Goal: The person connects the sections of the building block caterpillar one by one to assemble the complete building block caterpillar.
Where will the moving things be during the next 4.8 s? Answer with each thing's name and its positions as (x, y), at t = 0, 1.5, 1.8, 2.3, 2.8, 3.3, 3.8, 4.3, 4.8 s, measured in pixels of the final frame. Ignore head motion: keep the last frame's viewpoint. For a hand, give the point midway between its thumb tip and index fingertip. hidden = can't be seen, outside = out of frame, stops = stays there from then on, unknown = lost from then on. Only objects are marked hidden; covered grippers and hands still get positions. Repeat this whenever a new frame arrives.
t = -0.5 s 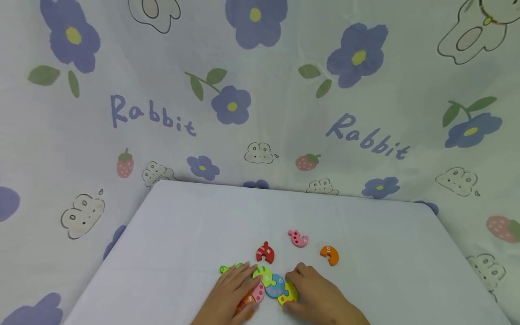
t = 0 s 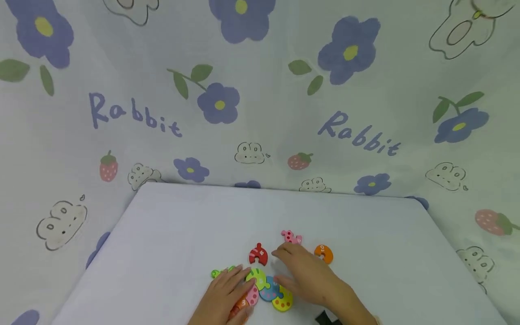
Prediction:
red striped caterpillar piece: (258, 255) (291, 270) (291, 277) (291, 280) stops
pink dotted caterpillar piece: (292, 238) (292, 238) (292, 238) (292, 238) (292, 238) (292, 238) (292, 238) (292, 239) (293, 249)
left hand: (253, 293) (253, 295) (253, 296) (252, 295) (252, 295) (245, 291) (229, 281) stops
right hand: (268, 270) (284, 278) (284, 286) (282, 290) (286, 289) (288, 287) (291, 284) (290, 256) (290, 256)

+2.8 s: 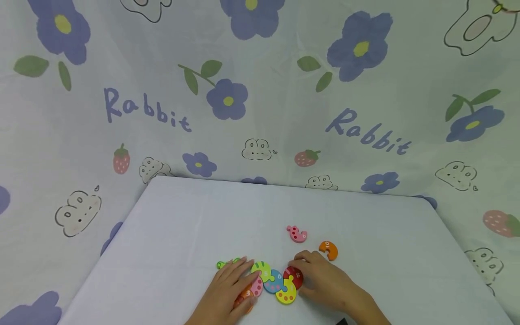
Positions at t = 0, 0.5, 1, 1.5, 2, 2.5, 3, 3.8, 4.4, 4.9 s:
pink dotted caterpillar piece: (297, 235) (297, 235) (297, 235) (297, 237) (298, 246) (304, 260) (303, 263) (299, 267) stops
left hand: (255, 289) (249, 285) (234, 274) (231, 273) stops
right hand: (289, 285) (292, 283) (295, 281) (294, 253) (294, 253) (305, 272) (300, 269) (290, 274) stops

